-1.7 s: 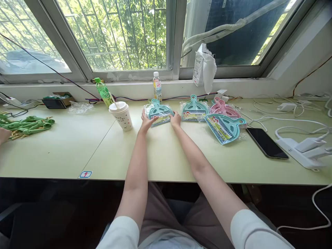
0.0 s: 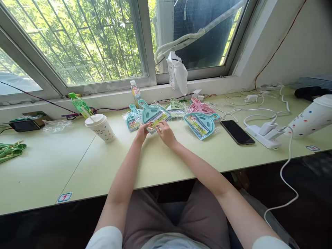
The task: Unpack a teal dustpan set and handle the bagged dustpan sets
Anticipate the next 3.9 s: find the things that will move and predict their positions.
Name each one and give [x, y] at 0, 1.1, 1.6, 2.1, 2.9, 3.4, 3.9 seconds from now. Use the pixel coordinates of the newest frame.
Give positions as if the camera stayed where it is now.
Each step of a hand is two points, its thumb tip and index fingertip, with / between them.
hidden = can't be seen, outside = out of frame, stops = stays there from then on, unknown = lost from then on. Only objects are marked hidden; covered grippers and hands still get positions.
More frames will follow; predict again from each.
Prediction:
teal dustpan: [154, 116] [160, 122] [161, 129] [171, 118] [174, 116] [164, 118] [158, 121]
small teal hand brush: [153, 114] [158, 121] [159, 130] [169, 116] [173, 115] [162, 117] [157, 120]
colorful paper label card: [157, 122] [164, 126] [170, 130] [176, 122] [178, 121] [170, 121] [189, 111]
clear plastic bag: [154, 117] [160, 122] [157, 131] [141, 127] [131, 119] [128, 119] [128, 119]
left hand: [150, 123]/[151, 122] [142, 119]/[146, 120] [149, 121]/[148, 123] [135, 119]/[136, 122] [127, 123]/[118, 121] [155, 120]/[158, 123] [148, 119]/[150, 120]
right hand: [157, 128]/[155, 127] [166, 122]/[169, 117] [168, 127]/[168, 120] [177, 117]/[180, 110] [180, 116]/[184, 111] [173, 117]/[173, 117] [196, 109]/[190, 114]

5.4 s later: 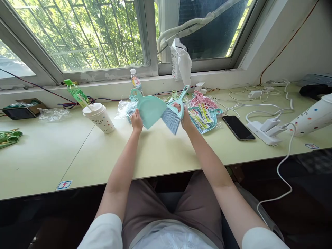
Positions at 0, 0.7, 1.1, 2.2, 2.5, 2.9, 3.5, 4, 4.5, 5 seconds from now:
teal dustpan: [150, 110] [157, 127] [156, 127] [167, 131] [169, 130] [169, 130] [170, 131] [170, 130] [170, 130] [169, 124]
small teal hand brush: [174, 112] [176, 120] [173, 128] [167, 133] [167, 131] [166, 132] [167, 132] [167, 132] [167, 132] [167, 123]
left hand: [136, 109]/[142, 116] [148, 121]/[148, 126] [149, 118]/[148, 123] [159, 131]/[155, 134] [149, 120]/[150, 122] [154, 122]/[159, 119] [155, 123]/[158, 124] [156, 124]/[158, 124] [156, 124]/[157, 125] [163, 115]/[164, 112]
right hand: [176, 101]/[172, 108] [174, 112]/[177, 112] [168, 121]/[170, 120] [164, 126]/[167, 125] [165, 126]/[167, 125] [162, 125]/[165, 125] [162, 125]/[164, 124] [162, 125]/[164, 125] [163, 126]/[164, 125] [167, 115]/[170, 111]

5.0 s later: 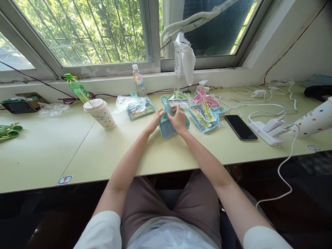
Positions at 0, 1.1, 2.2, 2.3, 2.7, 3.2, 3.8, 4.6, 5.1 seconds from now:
teal dustpan: [171, 122] [161, 115] [161, 112] [162, 112] [163, 112] [166, 111] [174, 105] [167, 111] [168, 112]
small teal hand brush: [168, 120] [161, 114] [159, 109] [159, 109] [161, 110] [164, 109] [173, 103] [164, 110] [166, 110]
colorful paper label card: [206, 111] [190, 102] [164, 115] [165, 115] [166, 115] [169, 113] [177, 109] [171, 113] [172, 112]
clear plastic bag: [129, 104] [129, 104] [129, 104] [129, 104] [129, 104] [127, 104] [137, 103] [138, 106] [140, 103]
left hand: [165, 112]/[166, 110] [158, 115]/[156, 112] [157, 117]/[154, 108] [158, 117]/[154, 108] [153, 111]/[153, 109] [139, 113]/[141, 108] [135, 114]/[140, 116] [145, 118]/[146, 114] [142, 112]/[144, 110]
right hand: [169, 113]/[172, 109] [186, 106]/[182, 100] unknown

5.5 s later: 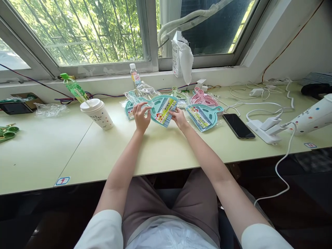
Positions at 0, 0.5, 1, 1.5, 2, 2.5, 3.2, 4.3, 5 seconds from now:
clear plastic bag: [144, 98] [145, 94] [152, 97] [153, 97] [156, 99] [158, 98] [161, 103] stops
left hand: [149, 110]/[152, 108] [141, 102]/[139, 98] [156, 109]/[154, 103] [157, 108]/[157, 105] [162, 109]/[160, 105] [163, 114]/[160, 106] [164, 117]/[164, 113] stops
right hand: [168, 111]/[170, 108] [170, 109]/[172, 105] [168, 110]/[171, 106] [168, 109]/[172, 105] [171, 109]/[173, 103] [175, 105]/[173, 104] [175, 110]/[174, 110] [177, 108]/[176, 108] [179, 108]/[177, 109]

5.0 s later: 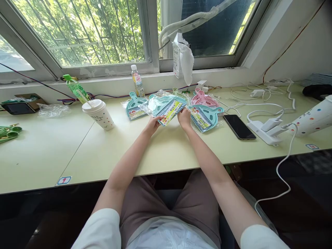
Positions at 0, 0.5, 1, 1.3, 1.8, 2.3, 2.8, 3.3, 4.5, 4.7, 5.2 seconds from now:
teal dustpan: [168, 109] [168, 109] [162, 109] [158, 106] [163, 108] [163, 108] [164, 108] [164, 108] [171, 104] [167, 107] [172, 102]
small teal hand brush: [166, 107] [166, 107] [161, 106] [156, 104] [161, 106] [162, 106] [162, 107] [163, 107] [170, 103] [166, 105] [171, 101]
colorful paper label card: [171, 113] [171, 114] [165, 112] [162, 111] [167, 113] [167, 113] [167, 113] [168, 115] [175, 111] [171, 113] [177, 111]
clear plastic bag: [162, 104] [163, 105] [158, 104] [155, 102] [160, 104] [161, 104] [162, 104] [163, 105] [171, 104] [167, 106] [173, 106]
left hand: [163, 117]/[164, 112] [163, 118]/[165, 116] [158, 116]/[158, 112] [155, 115]/[154, 110] [160, 116]/[159, 110] [161, 117]/[160, 112] [161, 117]/[160, 112] [162, 118]/[161, 113] [164, 110]/[167, 111] [160, 110]/[161, 108] [167, 113]/[169, 111]
right hand: [179, 109]/[178, 110] [181, 109]/[180, 110] [178, 104]/[176, 109] [171, 109]/[175, 110] [169, 111]/[171, 111] [173, 111]/[176, 108] [176, 107]/[177, 107] [173, 108]/[175, 105] [174, 110]/[177, 108] [171, 111]/[174, 110] [175, 108]/[177, 106]

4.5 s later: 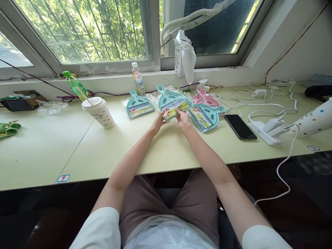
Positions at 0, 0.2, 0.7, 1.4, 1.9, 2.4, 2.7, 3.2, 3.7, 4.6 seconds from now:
teal dustpan: [172, 103] [168, 105] [173, 101] [169, 105] [165, 104] [165, 105] [167, 105] [170, 103] [165, 105] [162, 111]
small teal hand brush: [171, 102] [167, 104] [172, 100] [168, 104] [164, 103] [164, 104] [166, 104] [169, 101] [164, 104] [161, 110]
colorful paper label card: [176, 110] [172, 112] [177, 110] [172, 113] [169, 112] [169, 111] [170, 111] [172, 109] [168, 111] [162, 114]
clear plastic bag: [172, 103] [168, 105] [174, 105] [169, 107] [166, 107] [166, 108] [167, 109] [170, 106] [165, 109] [162, 112]
left hand: [165, 109]/[168, 109] [161, 109]/[161, 107] [168, 111]/[170, 110] [166, 116]/[163, 109] [163, 114]/[160, 110] [163, 114]/[161, 111] [165, 114]/[163, 111] [166, 112]/[167, 110] [159, 115]/[159, 111] [153, 115]/[157, 113]
right hand: [175, 108]/[178, 107] [172, 110]/[175, 109] [176, 107]/[178, 105] [179, 104]/[179, 108] [172, 110]/[174, 108] [172, 109]/[174, 108] [171, 111]/[175, 107] [174, 108]/[178, 104] [173, 110]/[173, 111] [176, 106]/[172, 110]

